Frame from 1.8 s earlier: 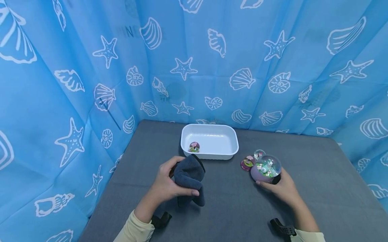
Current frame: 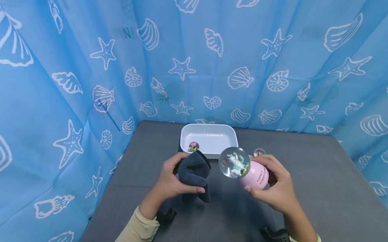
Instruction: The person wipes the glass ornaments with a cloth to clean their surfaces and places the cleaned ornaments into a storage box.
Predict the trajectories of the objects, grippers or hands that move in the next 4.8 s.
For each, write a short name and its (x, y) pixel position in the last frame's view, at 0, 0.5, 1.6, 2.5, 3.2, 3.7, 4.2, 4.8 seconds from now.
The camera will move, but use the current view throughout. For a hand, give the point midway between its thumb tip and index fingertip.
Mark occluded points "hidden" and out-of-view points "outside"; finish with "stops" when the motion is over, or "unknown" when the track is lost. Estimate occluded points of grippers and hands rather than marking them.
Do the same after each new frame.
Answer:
dark gray cloth: (194, 173) (194, 171) (194, 164) (189, 160) (185, 158) stops
large snow globe with pink base: (244, 168) (231, 171) (223, 166) (215, 161) (212, 157) (208, 156) stops
left hand: (203, 173) (204, 172) (209, 165) (207, 160) (202, 156) stops
right hand: (251, 173) (240, 175) (234, 168) (228, 155) (226, 159) (228, 160) (226, 161) (224, 160)

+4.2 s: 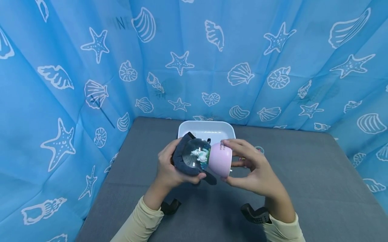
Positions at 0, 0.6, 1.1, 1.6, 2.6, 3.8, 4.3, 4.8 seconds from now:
right hand: (228, 161) (226, 161) (224, 155) (228, 153) (226, 151) (225, 159) stops

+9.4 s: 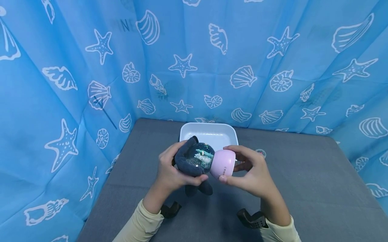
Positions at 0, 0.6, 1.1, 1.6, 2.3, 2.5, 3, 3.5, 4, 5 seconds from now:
dark gray cloth: (186, 163) (187, 164) (188, 164) (188, 164) (188, 160) (187, 159) (189, 158) (193, 160) stops
large snow globe with pink base: (212, 161) (213, 162) (214, 163) (215, 165) (217, 166) (217, 164) (228, 147) (241, 139) (239, 147) (233, 152)
right hand: (226, 164) (227, 163) (227, 163) (224, 167) (221, 168) (224, 165) (235, 150) (247, 140) (246, 140) (240, 145)

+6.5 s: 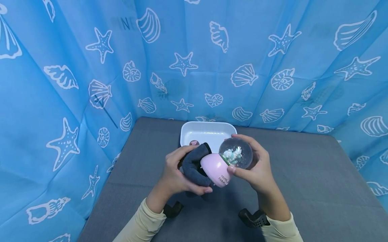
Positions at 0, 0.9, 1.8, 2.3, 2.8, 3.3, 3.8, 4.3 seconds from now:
dark gray cloth: (194, 166) (190, 161) (187, 157) (186, 158) (183, 156) stops
large snow globe with pink base: (227, 161) (223, 154) (216, 153) (216, 155) (211, 154) (209, 154) stops
left hand: (209, 166) (207, 160) (204, 156) (203, 156) (199, 153) stops
right hand: (235, 152) (231, 151) (235, 147) (232, 151) (226, 154) (224, 158) (225, 165) (225, 159)

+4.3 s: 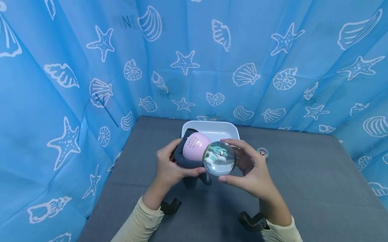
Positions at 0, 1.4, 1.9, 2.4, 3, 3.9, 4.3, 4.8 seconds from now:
right hand: (227, 159) (224, 163) (223, 166) (224, 158) (224, 155) (222, 161) (223, 162) (226, 152)

